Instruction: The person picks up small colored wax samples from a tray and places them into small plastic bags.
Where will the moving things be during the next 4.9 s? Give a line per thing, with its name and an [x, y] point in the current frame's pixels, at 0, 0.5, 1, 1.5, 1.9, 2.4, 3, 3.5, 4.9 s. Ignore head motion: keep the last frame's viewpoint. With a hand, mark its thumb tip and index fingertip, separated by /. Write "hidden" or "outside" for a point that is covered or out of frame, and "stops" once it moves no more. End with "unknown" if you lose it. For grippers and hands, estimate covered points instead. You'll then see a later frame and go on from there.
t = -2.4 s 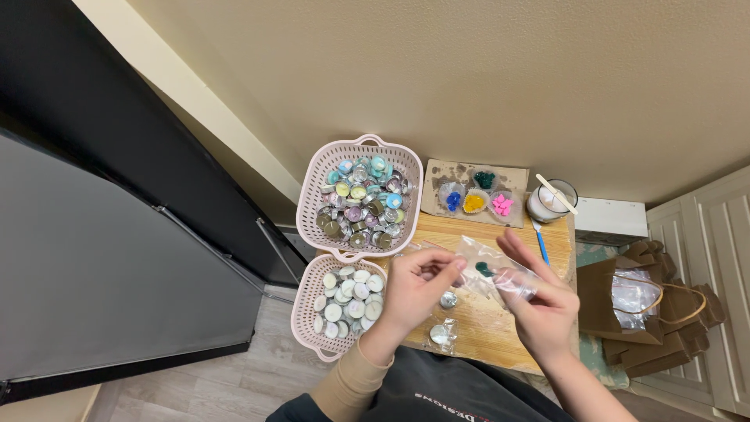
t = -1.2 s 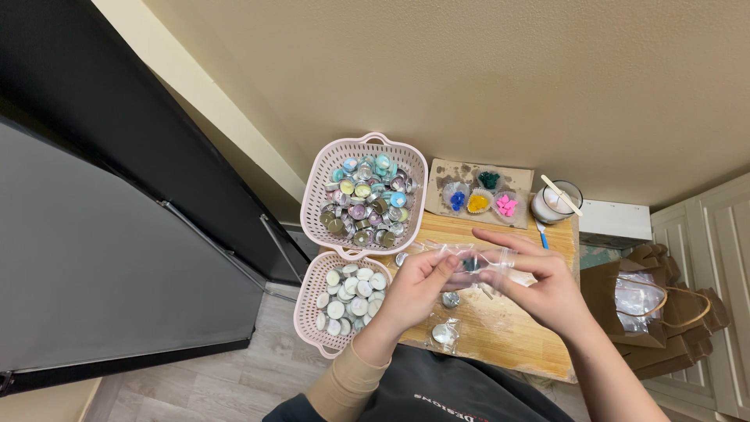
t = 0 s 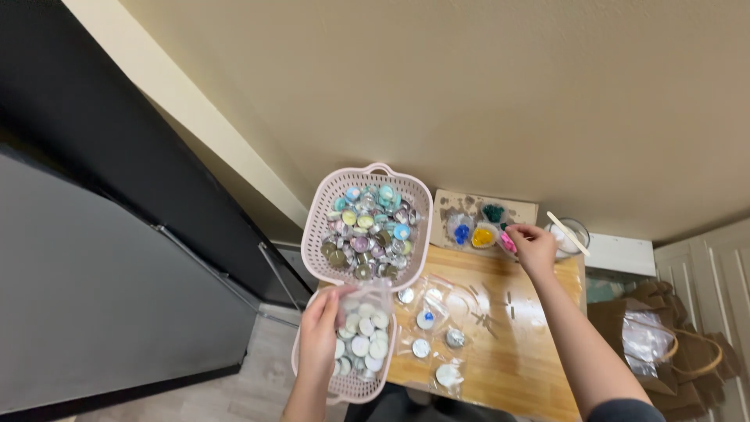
clear zip bag: [366, 302] [350, 310] [429, 278] [474, 336] [499, 349] [522, 363] [685, 341] [618, 330] hidden
dark green wax piece: [504, 226] [494, 211] hidden hidden hidden hidden hidden hidden hidden
clear zip bag: [434, 292] [434, 292] [434, 292] [434, 292] [434, 292] [434, 292] [434, 292] [434, 292] [445, 277]
white tealight candle: [432, 298] [432, 298] [432, 298] [432, 298] [432, 298] [432, 298] [432, 298] [432, 298] [445, 276]
left hand: [334, 294]/[353, 290] [321, 302]/[338, 298] [401, 283]/[407, 278] [471, 310]/[473, 303] [500, 322]/[499, 322] [518, 336]/[521, 333] [473, 333]/[475, 324] [400, 335]/[404, 329] [372, 337]/[377, 328]
right hand: [509, 228]/[510, 228] [499, 211]/[500, 207] [466, 294]/[441, 289] [494, 320]/[486, 320] [511, 323]/[508, 321] [546, 342]/[533, 337] [708, 338]/[713, 340] [630, 334]/[639, 336] [454, 284]/[461, 277]

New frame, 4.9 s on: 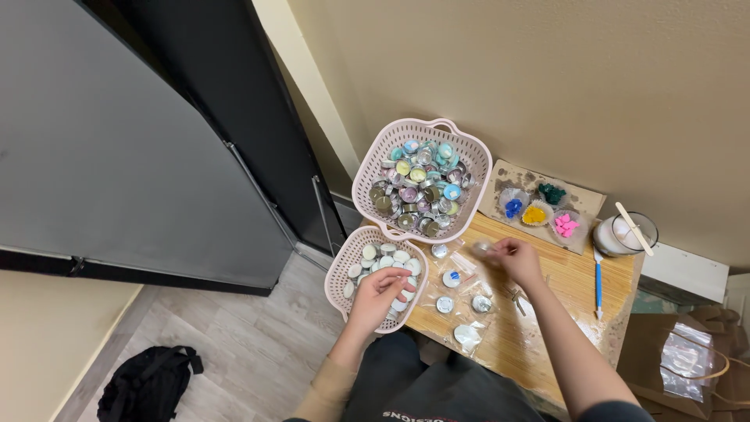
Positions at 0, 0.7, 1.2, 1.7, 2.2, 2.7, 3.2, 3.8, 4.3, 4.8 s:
clear zip bag: [482, 250] [521, 294] [507, 300] [517, 320] [514, 303] hidden hidden hidden [504, 298] [506, 283]
white tealight candle: [482, 249] [507, 286] [491, 296] hidden hidden hidden hidden hidden [501, 298] [495, 282]
yellow wax piece: hidden [514, 294] hidden hidden hidden hidden hidden hidden [501, 297] [498, 282]
left hand: [404, 281]/[410, 275] [501, 288]/[505, 277] [513, 303]/[496, 274] [515, 311]/[513, 310] [510, 304]/[508, 305] [508, 299]/[498, 302] [510, 301]/[501, 299] [510, 299]/[500, 299] [523, 322]/[527, 270] [519, 305]/[521, 269]
right hand: [487, 260]/[496, 256] [557, 311]/[551, 297] [540, 309]/[531, 309] [524, 306]/[517, 307] [519, 303]/[511, 303] [510, 298]/[511, 308] [516, 299]/[519, 307] [514, 293]/[515, 303] [523, 297]/[525, 309] [525, 290]/[525, 294]

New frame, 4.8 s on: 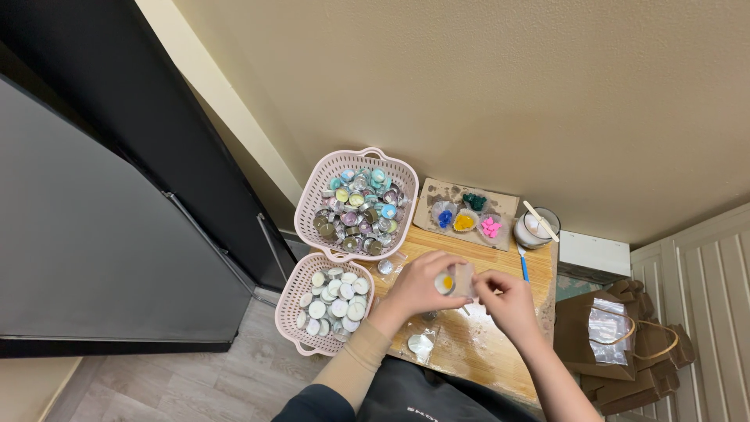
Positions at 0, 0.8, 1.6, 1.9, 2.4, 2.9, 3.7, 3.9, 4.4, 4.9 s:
clear zip bag: [455, 281] [463, 284] [462, 287] [455, 290] [445, 284] [425, 274] [445, 285] [447, 292] [450, 292] [453, 287]
white tealight candle: [444, 282] [452, 281] [453, 288] [463, 290] [476, 289] [462, 284] hidden hidden hidden hidden
yellow wax piece: [448, 281] [458, 280] [453, 286] [449, 288] [439, 282] [421, 278] [438, 289] [440, 294] [442, 291] [443, 289]
left hand: [467, 299]/[464, 266] [471, 295]/[474, 268] [455, 299]/[471, 272] [451, 301]/[460, 273] [447, 304]/[445, 268] [419, 264]/[420, 264] [437, 273]/[439, 270] [444, 277]/[446, 275] [451, 275]/[450, 273] [450, 269]/[449, 269]
right hand: [473, 285]/[475, 289] [473, 288]/[464, 279] [474, 294]/[465, 288] [482, 291]/[475, 287] [497, 289]/[489, 288] [473, 286]/[473, 289] [477, 282]/[470, 277] [468, 293]/[458, 286] [456, 299]/[448, 290] [454, 296]/[448, 290]

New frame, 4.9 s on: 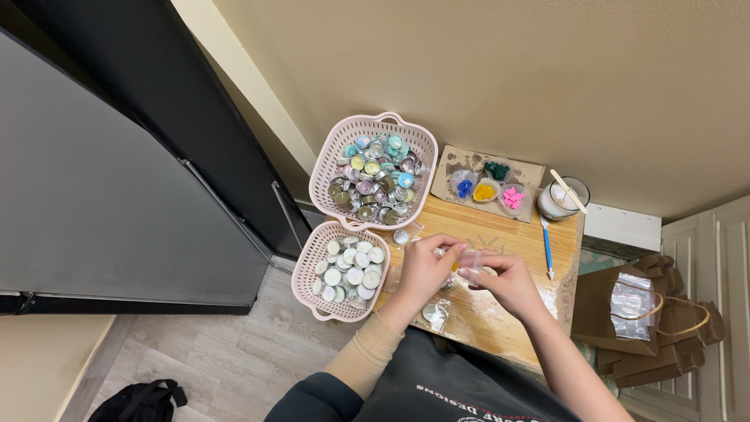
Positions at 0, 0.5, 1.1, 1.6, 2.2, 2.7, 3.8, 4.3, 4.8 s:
clear zip bag: [465, 264] [464, 263] [463, 262] [438, 259] [410, 273] [445, 257] [497, 294] [657, 318] [619, 313]
yellow wax piece: [455, 266] [456, 265] [460, 266] [509, 228] [489, 203] hidden hidden hidden hidden
left hand: [462, 246]/[461, 246] [461, 244]/[461, 232] [458, 242]/[458, 230] [427, 245]/[428, 233] [400, 263]/[404, 259] [430, 247]/[431, 242] [501, 270]/[503, 272] [471, 273]/[475, 258] [455, 279]/[458, 269]
right hand: [465, 274]/[460, 267] [469, 269]/[463, 260] [476, 271]/[472, 266] [515, 229]/[509, 229] [490, 204]/[496, 207] [483, 225]/[468, 230] [519, 278]/[511, 275] [687, 322]/[679, 318] [628, 313]/[638, 311]

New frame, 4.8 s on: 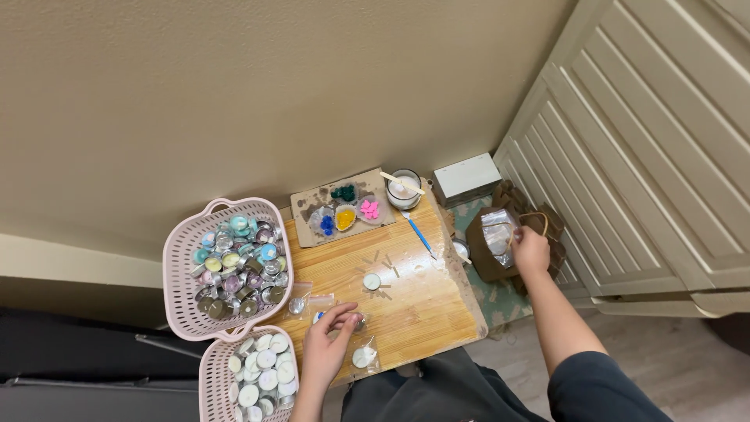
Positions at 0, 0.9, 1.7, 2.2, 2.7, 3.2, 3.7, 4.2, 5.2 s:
white tealight candle: [371, 281] [373, 279] [272, 346] [285, 330] hidden hidden hidden hidden hidden
clear zip bag: [299, 300] [299, 300] hidden hidden [321, 281] [342, 261] [350, 286] [369, 266] [358, 279]
white tealight candle: [296, 306] [296, 306] hidden hidden [317, 285] [340, 266] [341, 300] [364, 266] [346, 277]
left hand: [352, 318]/[353, 305] [327, 325]/[326, 309] [224, 373]/[233, 362] [230, 379]/[236, 369] [267, 370]/[268, 361] [321, 315]/[291, 292] [333, 280]/[341, 276] [331, 279]/[318, 275] [347, 283]/[349, 284]
right hand: [508, 236]/[514, 230] [377, 296]/[377, 268] [283, 357]/[273, 330] [284, 321]/[284, 309] [321, 273]/[331, 265] [357, 252]/[357, 255] [368, 259]/[367, 253] [374, 262]/[372, 265] [363, 275]/[361, 277]

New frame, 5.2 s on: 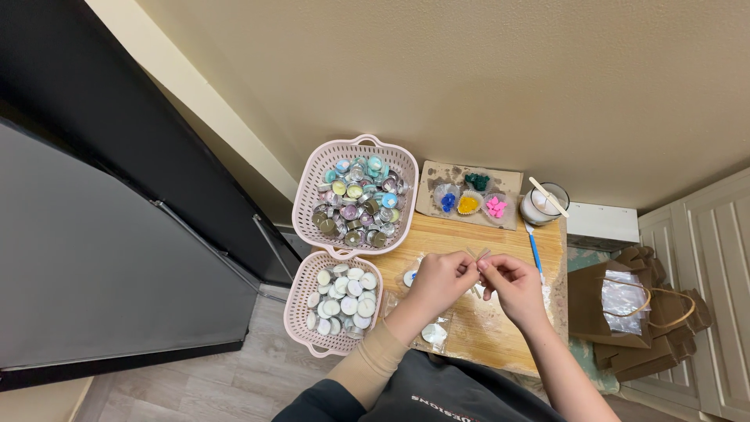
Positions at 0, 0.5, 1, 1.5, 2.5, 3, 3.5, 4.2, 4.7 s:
clear zip bag: [480, 267] [469, 264] [464, 265] [473, 266] [478, 269] [478, 271] [477, 272] [430, 249] [455, 255]
white tealight candle: [472, 260] [463, 260] [449, 262] [456, 265] [470, 269] [476, 271] [492, 272] [482, 271] hidden
yellow wax piece: hidden hidden [450, 262] [459, 264] [476, 268] [483, 270] [497, 272] [486, 272] hidden
left hand: [477, 266]/[476, 267] [474, 264]/[464, 258] [484, 289]/[478, 249] [489, 287]/[483, 253] [468, 278]/[463, 262] [456, 273]/[459, 261] [468, 271]/[451, 265] [424, 259]/[428, 256] [449, 268]/[448, 265]
right hand: [484, 266]/[479, 267] [490, 264]/[487, 272] [488, 264]/[496, 263] [480, 265]/[467, 269] [489, 275]/[486, 264] [494, 273]/[501, 275] [508, 271]/[510, 272] [492, 271]/[497, 277] [476, 276]/[474, 279]

